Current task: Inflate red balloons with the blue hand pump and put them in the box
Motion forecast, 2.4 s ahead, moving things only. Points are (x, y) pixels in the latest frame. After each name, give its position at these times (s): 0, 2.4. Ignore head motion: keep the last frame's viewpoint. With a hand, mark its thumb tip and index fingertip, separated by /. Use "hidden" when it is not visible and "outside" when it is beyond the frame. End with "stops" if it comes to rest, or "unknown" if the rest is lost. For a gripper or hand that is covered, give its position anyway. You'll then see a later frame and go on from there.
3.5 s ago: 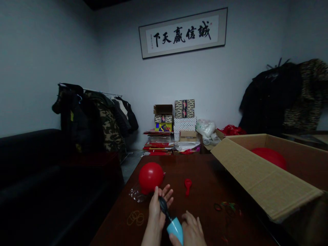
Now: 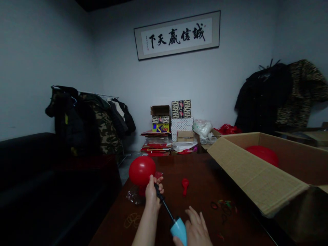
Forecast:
inflated red balloon: (142, 172) (137, 176)
blue hand pump: (176, 226) (183, 235)
left hand: (153, 174)/(155, 182) (146, 176)/(146, 186)

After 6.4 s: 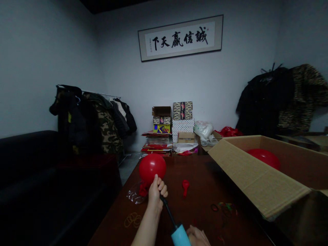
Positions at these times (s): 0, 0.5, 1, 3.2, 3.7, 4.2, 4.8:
inflated red balloon: (152, 169) (148, 170) (159, 166) (154, 164) (141, 168) (153, 167) (148, 168)
blue hand pump: (178, 232) (175, 234) (179, 224) (176, 223) (178, 239) (177, 221) (173, 224)
left hand: (158, 173)/(158, 185) (153, 171)/(153, 182) (164, 176)/(165, 188) (162, 175)/(163, 188) (149, 170)/(149, 181) (160, 176)/(162, 188) (158, 173)/(159, 185)

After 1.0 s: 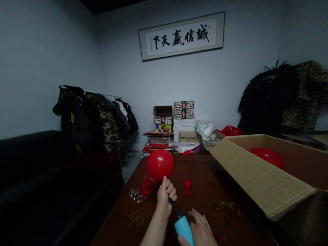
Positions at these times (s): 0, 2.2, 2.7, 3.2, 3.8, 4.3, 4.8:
inflated red balloon: (160, 165) (156, 164) (143, 167) (154, 166) (150, 167) (140, 167) (152, 169)
blue hand pump: (181, 223) (178, 222) (180, 238) (179, 220) (175, 223) (181, 239) (179, 229)
left hand: (166, 175)/(167, 187) (163, 174)/(165, 187) (151, 169)/(151, 180) (162, 175)/(164, 187) (159, 172)/(161, 184) (150, 168)/(150, 179) (160, 176)/(161, 189)

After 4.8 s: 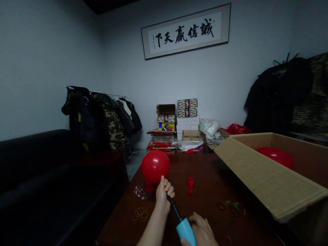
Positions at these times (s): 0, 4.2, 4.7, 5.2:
inflated red balloon: (156, 167) (159, 168) (144, 163) (160, 157)
blue hand pump: (183, 226) (183, 230) (181, 230) (190, 220)
left hand: (164, 174)/(165, 186) (167, 181)/(169, 195) (155, 167)/(155, 178) (169, 163)/(170, 174)

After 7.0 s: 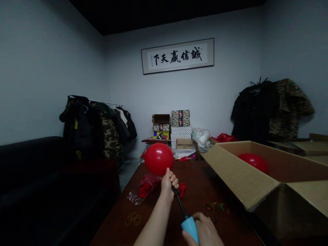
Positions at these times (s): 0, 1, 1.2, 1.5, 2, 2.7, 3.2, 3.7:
inflated red balloon: (159, 159) (159, 158) (152, 163) (157, 159) (165, 163) (156, 159) (150, 161) (154, 160)
blue hand pump: (188, 222) (183, 220) (183, 219) (183, 215) (178, 205) (180, 212) (182, 219) (181, 207)
left hand: (169, 165)/(170, 177) (162, 162)/(164, 172) (161, 160)/(162, 170) (164, 163)/(165, 173) (170, 170)/(172, 180) (161, 162)/(162, 172) (157, 162)/(157, 171) (164, 166)/(166, 176)

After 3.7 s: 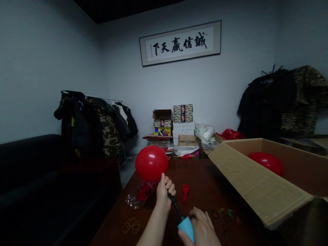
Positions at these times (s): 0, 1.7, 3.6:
blue hand pump: (184, 223) (184, 232) (186, 239)

